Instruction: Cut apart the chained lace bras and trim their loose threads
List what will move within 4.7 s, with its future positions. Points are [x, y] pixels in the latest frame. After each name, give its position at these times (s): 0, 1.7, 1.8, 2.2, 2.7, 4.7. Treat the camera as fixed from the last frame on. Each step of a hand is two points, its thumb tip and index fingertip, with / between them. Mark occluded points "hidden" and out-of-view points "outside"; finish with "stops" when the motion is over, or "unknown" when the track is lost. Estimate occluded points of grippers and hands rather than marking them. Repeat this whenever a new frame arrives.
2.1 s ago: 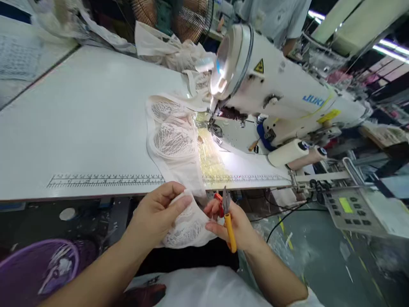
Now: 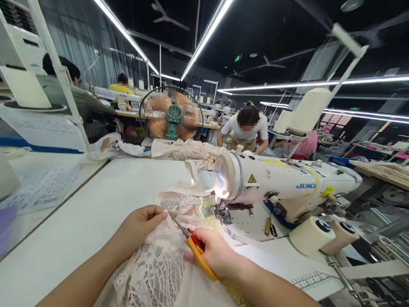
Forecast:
scissors with red and orange handles: [193, 245] [196, 236] [196, 238] [202, 252] [201, 270] hidden
pale pink lace bra: [163, 271] hidden [173, 234] [166, 272] outside [156, 267]
right hand: [187, 260]/[201, 250] [183, 271]/[190, 264] [186, 271]/[193, 263] [193, 269]/[203, 257] [186, 285]/[198, 270] unknown

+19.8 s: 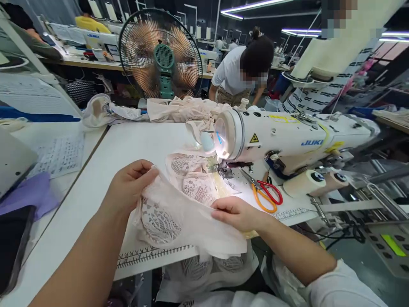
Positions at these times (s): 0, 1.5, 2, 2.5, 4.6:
scissors with red and orange handles: [261, 189] [261, 189] [261, 189] [258, 185] [232, 200]
pale pink lace bra: [179, 223] [210, 204] hidden hidden [184, 238]
right hand: [211, 216]/[212, 220] [265, 212]/[267, 210] [282, 287]/[282, 292] [268, 191]/[265, 187] [219, 212]/[221, 208]

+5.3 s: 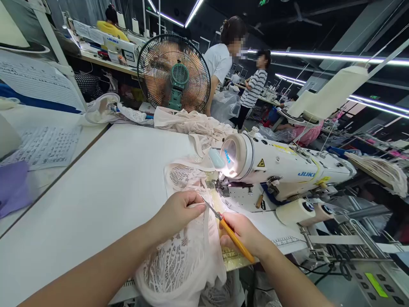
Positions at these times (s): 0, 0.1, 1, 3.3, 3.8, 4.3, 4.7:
scissors with red and orange handles: [226, 225] [225, 226] hidden outside outside outside outside
pale pink lace bra: [182, 264] [182, 265] [179, 270] outside outside outside outside
left hand: [206, 206]/[202, 214] [208, 207]/[203, 215] [206, 208]/[196, 217] outside [179, 295]/[174, 290] outside outside

